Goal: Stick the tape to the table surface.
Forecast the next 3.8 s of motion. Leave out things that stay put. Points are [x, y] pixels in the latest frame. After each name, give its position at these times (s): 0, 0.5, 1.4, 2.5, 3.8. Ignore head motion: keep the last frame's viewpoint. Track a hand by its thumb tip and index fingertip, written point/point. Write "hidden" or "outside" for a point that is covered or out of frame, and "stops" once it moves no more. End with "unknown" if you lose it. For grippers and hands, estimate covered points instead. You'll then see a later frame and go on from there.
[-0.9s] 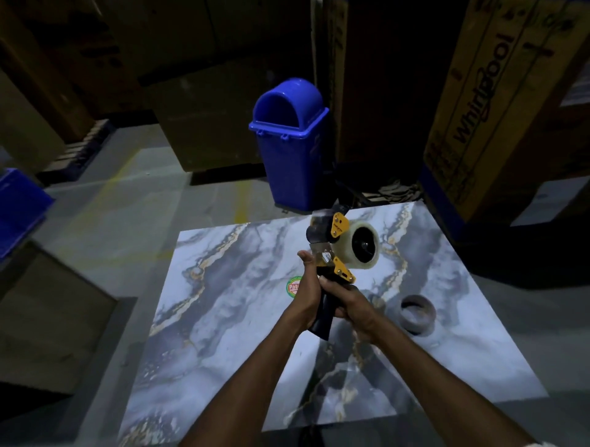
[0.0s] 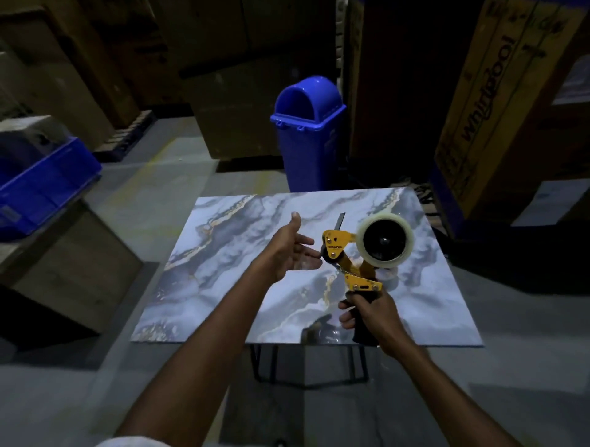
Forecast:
yellow and black tape dispenser with clear tape roll: [362, 260] [358, 271] [319, 319] [287, 385] [298, 391]
left hand: [297, 213]/[314, 247] [296, 291]/[300, 289] [288, 272]/[288, 273] [287, 328]/[289, 326] [310, 324]/[287, 319]
right hand: [348, 296]/[349, 295] [358, 307]/[366, 293] [314, 354]/[320, 350] [293, 437]/[304, 402] [294, 439]/[299, 446]

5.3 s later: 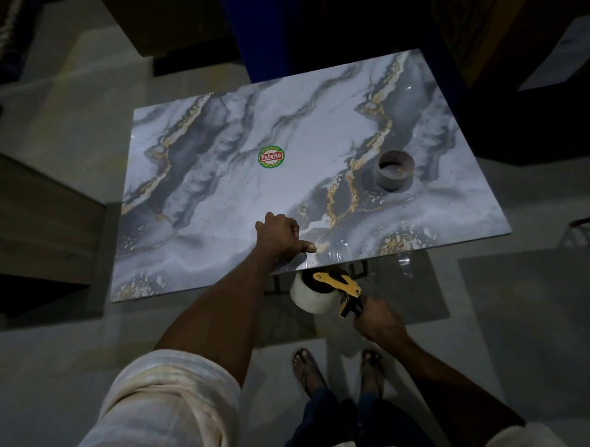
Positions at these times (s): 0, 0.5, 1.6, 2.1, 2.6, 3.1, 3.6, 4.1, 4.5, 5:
yellow and black tape dispenser with clear tape roll: [328, 289] [344, 287] [377, 193] [341, 142] [285, 56] outside outside outside outside [304, 52]
left hand: [318, 247]/[292, 243] [314, 236]/[292, 245] [278, 142]/[306, 167] [304, 119]/[287, 99] [239, 27]/[246, 3] outside outside outside outside [227, 47]/[236, 50]
right hand: [357, 315]/[354, 312] [379, 311]/[378, 304] [460, 228]/[456, 204] [435, 148]/[432, 127] [338, 112]/[350, 110] outside/[306, 11] outside/[329, 6] outside/[331, 19] [315, 48]/[322, 41] [319, 101]/[327, 99]

